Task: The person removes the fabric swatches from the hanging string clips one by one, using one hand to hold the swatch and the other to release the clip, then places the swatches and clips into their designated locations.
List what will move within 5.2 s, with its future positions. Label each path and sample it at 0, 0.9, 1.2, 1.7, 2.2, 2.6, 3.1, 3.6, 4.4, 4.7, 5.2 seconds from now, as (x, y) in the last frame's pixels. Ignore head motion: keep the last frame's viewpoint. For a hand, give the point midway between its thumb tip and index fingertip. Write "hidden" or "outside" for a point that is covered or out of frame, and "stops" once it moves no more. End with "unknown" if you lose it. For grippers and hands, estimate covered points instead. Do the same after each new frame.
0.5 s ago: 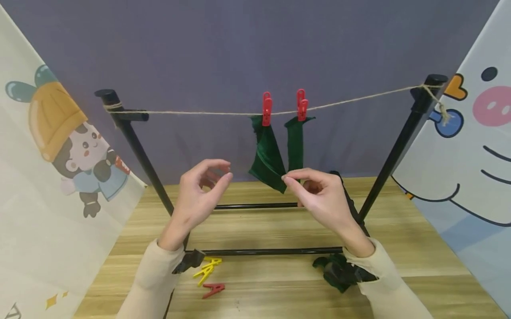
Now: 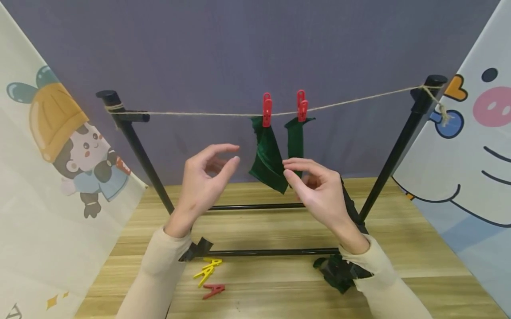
wide dark green fabric swatch: (268, 160) (268, 160) (268, 160) (264, 165) (263, 166) (263, 167) (263, 167) (268, 175) (270, 178) (270, 181) (270, 185)
red plastic clothespin: (267, 110) (267, 110) (267, 110) (268, 112) (266, 112) (265, 113) (262, 111) (258, 105) (253, 94) (250, 98) (238, 103)
left hand: (239, 155) (252, 115) (259, 102) (271, 98) (270, 98) (269, 101) (263, 100) (254, 93) (249, 82) (246, 88) (234, 94)
right hand: (289, 172) (280, 149) (277, 143) (273, 146) (269, 149) (270, 149) (271, 150) (273, 156) (276, 162) (276, 165) (276, 168)

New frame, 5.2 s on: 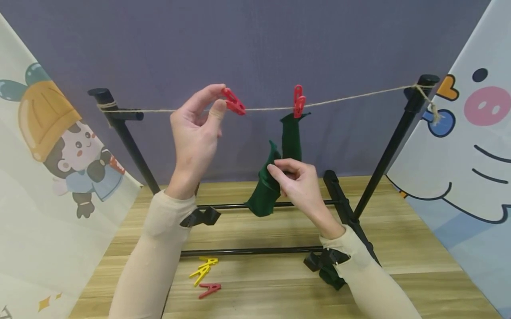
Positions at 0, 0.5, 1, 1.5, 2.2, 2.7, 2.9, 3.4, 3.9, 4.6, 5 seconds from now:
wide dark green fabric swatch: (267, 183) (266, 185) (264, 189) (266, 193) (265, 197) (266, 201) (266, 201) (267, 204) (269, 207) (278, 219) (283, 222)
red plastic clothespin: (234, 102) (227, 105) (223, 120) (225, 136) (219, 149) (220, 157) (217, 160) (216, 172) (216, 182) (219, 206) (217, 220)
left hand: (229, 92) (219, 96) (217, 114) (218, 127) (212, 142) (212, 153) (209, 151) (211, 161) (211, 176) (215, 203) (211, 217)
right hand: (273, 167) (271, 170) (271, 173) (272, 176) (271, 181) (272, 185) (272, 186) (273, 189) (276, 193) (285, 204) (292, 209)

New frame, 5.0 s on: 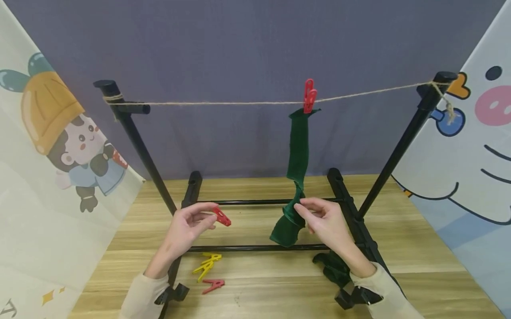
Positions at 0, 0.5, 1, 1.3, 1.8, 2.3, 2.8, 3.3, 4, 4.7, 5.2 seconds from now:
wide dark green fabric swatch: (290, 220) (299, 226) (307, 233) (313, 236) (316, 242) (318, 253) (320, 263) (320, 265) stops
red plastic clothespin: (222, 217) (218, 227) (218, 242) (221, 251) (219, 260) (218, 263) (221, 265) stops
left hand: (217, 214) (214, 225) (211, 242) (213, 251) (214, 261) (216, 264) (215, 269) (216, 271) (217, 272) (213, 266) (214, 254)
right hand: (299, 207) (310, 215) (320, 220) (326, 223) (328, 234) (324, 248) (328, 255) (328, 260) (331, 258) (334, 249) (334, 241)

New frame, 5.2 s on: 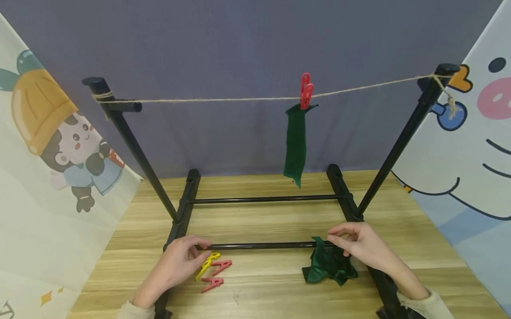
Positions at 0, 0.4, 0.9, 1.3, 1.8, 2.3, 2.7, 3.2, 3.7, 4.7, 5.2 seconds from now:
left hand: (212, 253) (211, 244) (210, 231) (210, 221) (213, 208) (221, 195) (233, 178) (243, 155) (258, 137) (306, 93) (316, 78)
right hand: (333, 239) (331, 230) (330, 220) (332, 212) (329, 204) (326, 193) (324, 184) (322, 175) (321, 164) (310, 141) (306, 141)

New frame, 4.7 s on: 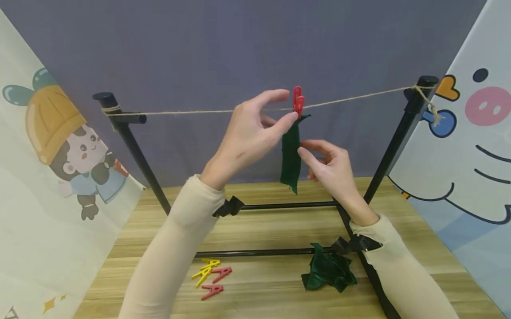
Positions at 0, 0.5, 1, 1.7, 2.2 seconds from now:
narrow dark green fabric swatch: (291, 154) (289, 155) (289, 155) (293, 155) (292, 167)
left hand: (296, 104) (305, 91) (301, 94) (297, 94) (293, 90)

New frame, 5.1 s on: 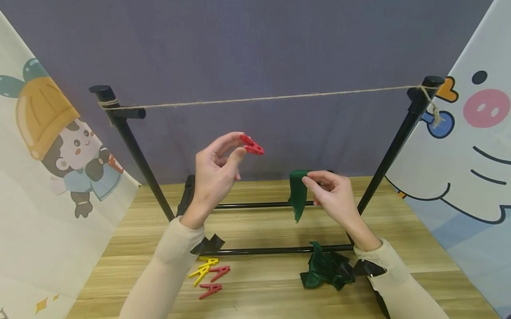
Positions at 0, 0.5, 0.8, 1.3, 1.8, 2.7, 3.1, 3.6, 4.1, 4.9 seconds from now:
narrow dark green fabric swatch: (298, 192) (301, 196) (303, 199) (306, 203) (312, 210) (319, 225) (321, 235) (321, 246) (324, 251) (328, 269)
red plastic clothespin: (252, 145) (243, 160) (238, 164) (230, 175) (222, 186) (204, 204) (211, 226) (216, 243) (224, 261) (229, 276)
left hand: (247, 142) (238, 156) (234, 161) (224, 172) (216, 183) (197, 200) (202, 225) (209, 248) (220, 262) (224, 282)
right hand: (308, 179) (311, 185) (314, 187) (317, 192) (323, 199) (331, 214) (332, 223) (332, 234) (333, 242) (331, 259)

